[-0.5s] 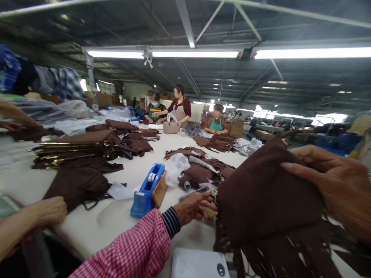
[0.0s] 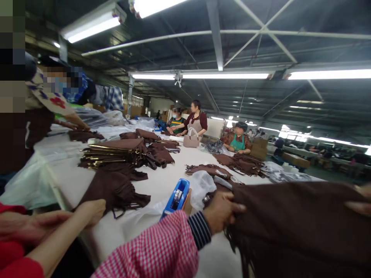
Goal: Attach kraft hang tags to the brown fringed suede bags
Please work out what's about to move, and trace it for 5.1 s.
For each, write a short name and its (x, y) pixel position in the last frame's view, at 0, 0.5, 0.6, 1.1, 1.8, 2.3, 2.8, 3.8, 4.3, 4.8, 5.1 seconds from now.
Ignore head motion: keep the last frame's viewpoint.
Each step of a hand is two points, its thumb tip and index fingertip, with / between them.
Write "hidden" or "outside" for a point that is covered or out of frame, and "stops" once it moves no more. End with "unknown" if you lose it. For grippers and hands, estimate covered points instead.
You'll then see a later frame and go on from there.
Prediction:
brown fringed suede bag: hidden (292, 223) (292, 223) (291, 222) outside (274, 261) (278, 269) outside outside outside outside
left hand: (251, 199)/(246, 202) (195, 151)/(192, 151) (206, 167)/(203, 165) (244, 208)/(245, 209) (279, 218)/(260, 188) (235, 229)/(222, 200) (224, 210)/(221, 206) (229, 223)/(218, 223) (219, 216)/(213, 223) (224, 215)/(218, 215) (260, 249)/(259, 247)

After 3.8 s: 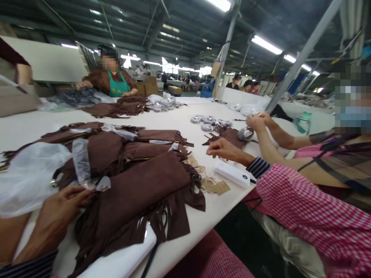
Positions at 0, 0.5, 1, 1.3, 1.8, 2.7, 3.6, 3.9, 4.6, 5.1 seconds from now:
brown fringed suede bag: (142, 195) (140, 193) (144, 189) (143, 191) (131, 198) (128, 198) (130, 198) (137, 196) (131, 197) (130, 196)
kraft hang tag: hidden hidden (191, 159) (170, 173) (110, 199) (98, 236) (115, 210) (124, 204) (123, 203) (120, 203)
left hand: (95, 183)/(89, 190) (86, 184)/(86, 195) (78, 183)/(76, 187) (115, 184)/(121, 181) (107, 183)/(117, 185) (91, 213)/(91, 218) (78, 190)/(84, 198) (89, 199)/(88, 203) (79, 192)/(73, 191) (81, 189)/(79, 188)
right hand: (207, 154)/(209, 158) (200, 165)/(199, 165) (194, 144)/(195, 145) (147, 141)/(152, 143) (127, 155)/(128, 155) (91, 231)/(100, 227) (92, 191)/(101, 197) (100, 187)/(102, 192) stops

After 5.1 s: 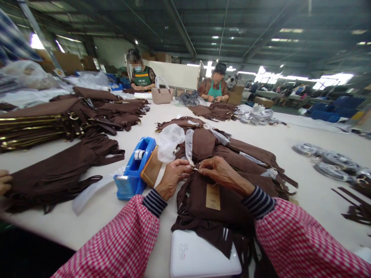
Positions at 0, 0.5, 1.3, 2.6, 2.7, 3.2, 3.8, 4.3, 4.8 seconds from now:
kraft hang tag: (213, 197) (212, 196) (212, 196) (211, 195) (211, 195) (205, 189) (200, 177) stops
left hand: (192, 167)/(188, 164) (194, 165)/(192, 168) (194, 163)/(191, 167) (194, 172)/(197, 172) (194, 171)/(196, 174) (191, 164)/(192, 166) (195, 170)/(196, 165) (195, 164)/(196, 170) (184, 157)/(186, 163)
right hand: (203, 172)/(203, 178) (202, 170)/(200, 172) (200, 170)/(198, 171) (197, 168)/(201, 173) (197, 167)/(201, 173) (200, 165)/(197, 166) (192, 162)/(191, 165) (196, 161)/(195, 166) (198, 187)/(199, 178)

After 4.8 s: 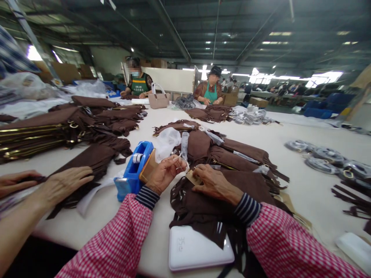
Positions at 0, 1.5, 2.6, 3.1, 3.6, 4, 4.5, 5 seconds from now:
brown fringed suede bag: (220, 196) (220, 196) (235, 199) (269, 188) (141, 54) hidden hidden hidden
kraft hang tag: (194, 177) hidden (186, 197) (201, 189) hidden hidden hidden hidden
left hand: (179, 158)/(181, 164) (187, 167)/(191, 162) (198, 173)/(190, 173) (224, 162)/(223, 144) outside (202, 131)/(203, 130) (206, 164)/(209, 156) (203, 169)/(207, 157)
right hand: (194, 186)/(195, 178) (189, 166)/(186, 168) (260, 192)/(260, 196) unknown

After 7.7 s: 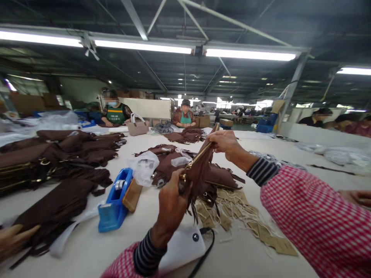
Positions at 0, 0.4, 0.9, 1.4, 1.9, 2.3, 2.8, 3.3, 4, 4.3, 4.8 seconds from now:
brown fringed suede bag: (200, 170) (205, 183) (196, 193) (200, 189) (199, 189) (198, 189) (195, 190) (194, 190) (195, 190) stops
kraft hang tag: hidden hidden hidden hidden hidden (231, 201) (190, 199) stops
left hand: (190, 182)/(187, 172) (181, 182)/(183, 175) (174, 187)/(171, 191) (177, 186)/(171, 192) (175, 188)/(172, 191) (170, 192)/(169, 191) (164, 191)/(170, 186) (168, 187)/(169, 190) (166, 186)/(166, 192) (164, 189)/(167, 189) (165, 187)/(166, 188)
right hand: (210, 138)/(207, 138) (214, 152)/(213, 155) (200, 171)/(199, 173) (247, 223)/(243, 225) (238, 232)/(240, 239) (225, 177)/(227, 179) (177, 183)/(176, 185) (176, 184)/(175, 185) (171, 183)/(173, 185) (170, 184)/(172, 186) (169, 186)/(171, 187)

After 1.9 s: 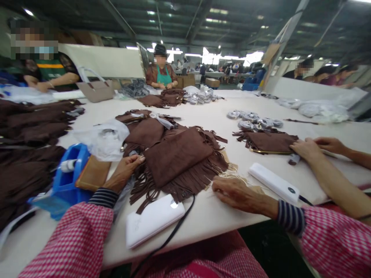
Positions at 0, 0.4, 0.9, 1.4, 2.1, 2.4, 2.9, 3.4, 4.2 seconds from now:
kraft hang tag: hidden (210, 166) (167, 168) (168, 169) stops
left hand: (148, 158)/(146, 162) (143, 164)/(142, 162) (136, 163)/(144, 156) (138, 159)/(142, 162) (136, 158)/(139, 163) (135, 161)/(140, 161) (134, 160)/(137, 160) (121, 140)/(132, 134) (139, 160)/(140, 165)
right hand: (217, 190)/(218, 195) (205, 140)/(207, 142) (150, 153)/(149, 155) (149, 154)/(149, 155) (144, 154)/(146, 155) (143, 154)/(146, 156) (142, 157)/(144, 157) stops

